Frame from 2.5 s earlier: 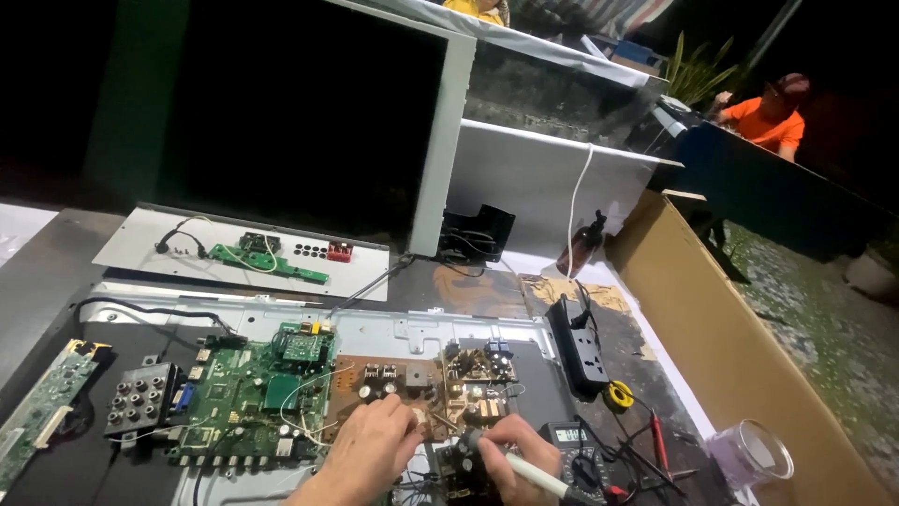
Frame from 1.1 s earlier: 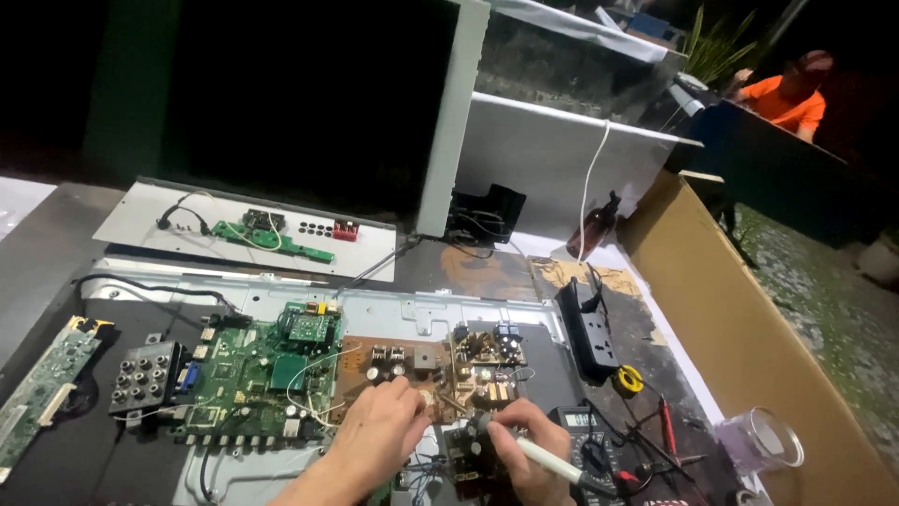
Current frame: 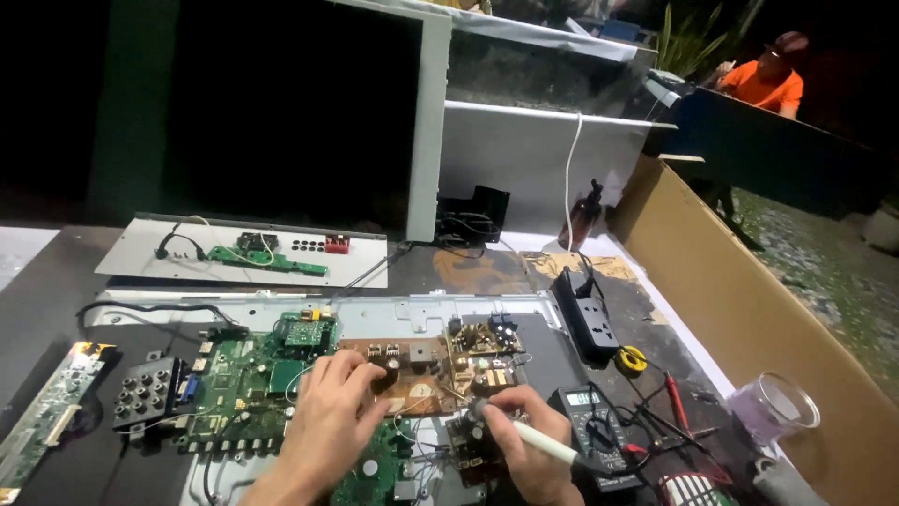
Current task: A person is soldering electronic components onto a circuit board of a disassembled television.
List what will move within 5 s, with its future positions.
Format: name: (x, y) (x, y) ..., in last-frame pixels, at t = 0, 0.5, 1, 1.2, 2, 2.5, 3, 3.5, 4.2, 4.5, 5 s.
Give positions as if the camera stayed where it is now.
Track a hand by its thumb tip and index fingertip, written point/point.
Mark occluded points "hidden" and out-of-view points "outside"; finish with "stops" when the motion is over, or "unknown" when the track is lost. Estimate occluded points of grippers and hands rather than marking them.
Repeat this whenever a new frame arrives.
left hand: (391, 403)/(384, 378) (383, 398)/(377, 356) (379, 395)/(376, 357) (378, 395)/(377, 358) (387, 395)/(379, 393) (399, 437)/(398, 433) (402, 425)/(400, 420) (404, 426)/(402, 421) (373, 386)/(386, 373) (363, 387)/(363, 374) (372, 389)/(371, 361)
right hand: (489, 407)/(490, 406) (487, 406)/(483, 407) (487, 406)/(485, 408) (490, 405)/(484, 412) (493, 409)/(489, 417) (487, 420)/(479, 434) (497, 406)/(488, 414) (489, 409)/(484, 412) (495, 404)/(491, 405) (490, 406)/(485, 411) (489, 408)/(486, 414)

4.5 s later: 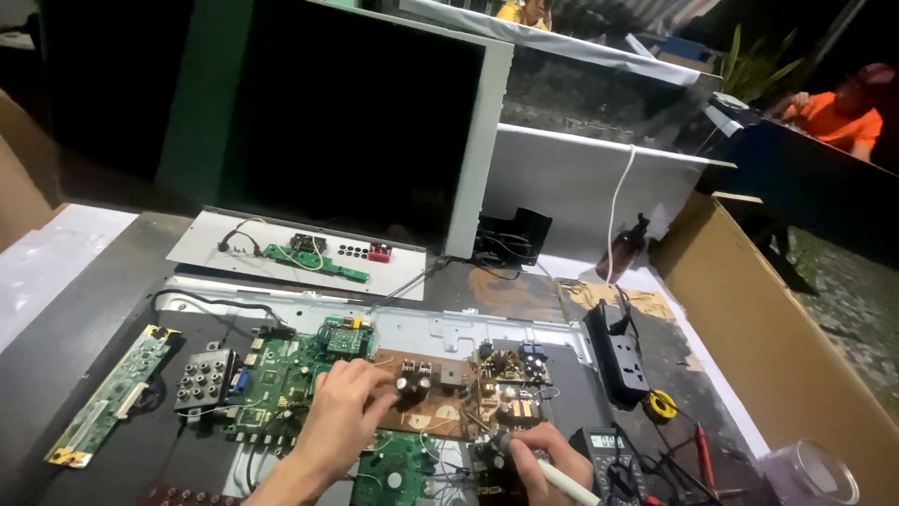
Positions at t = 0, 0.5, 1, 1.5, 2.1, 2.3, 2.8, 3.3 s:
left hand: (395, 400)/(396, 387) (403, 403)/(404, 375) (404, 398)/(404, 377) (402, 397)/(403, 377) (402, 397)/(404, 379) (404, 398)/(404, 379) (402, 398)/(403, 378) (434, 433)/(429, 426)

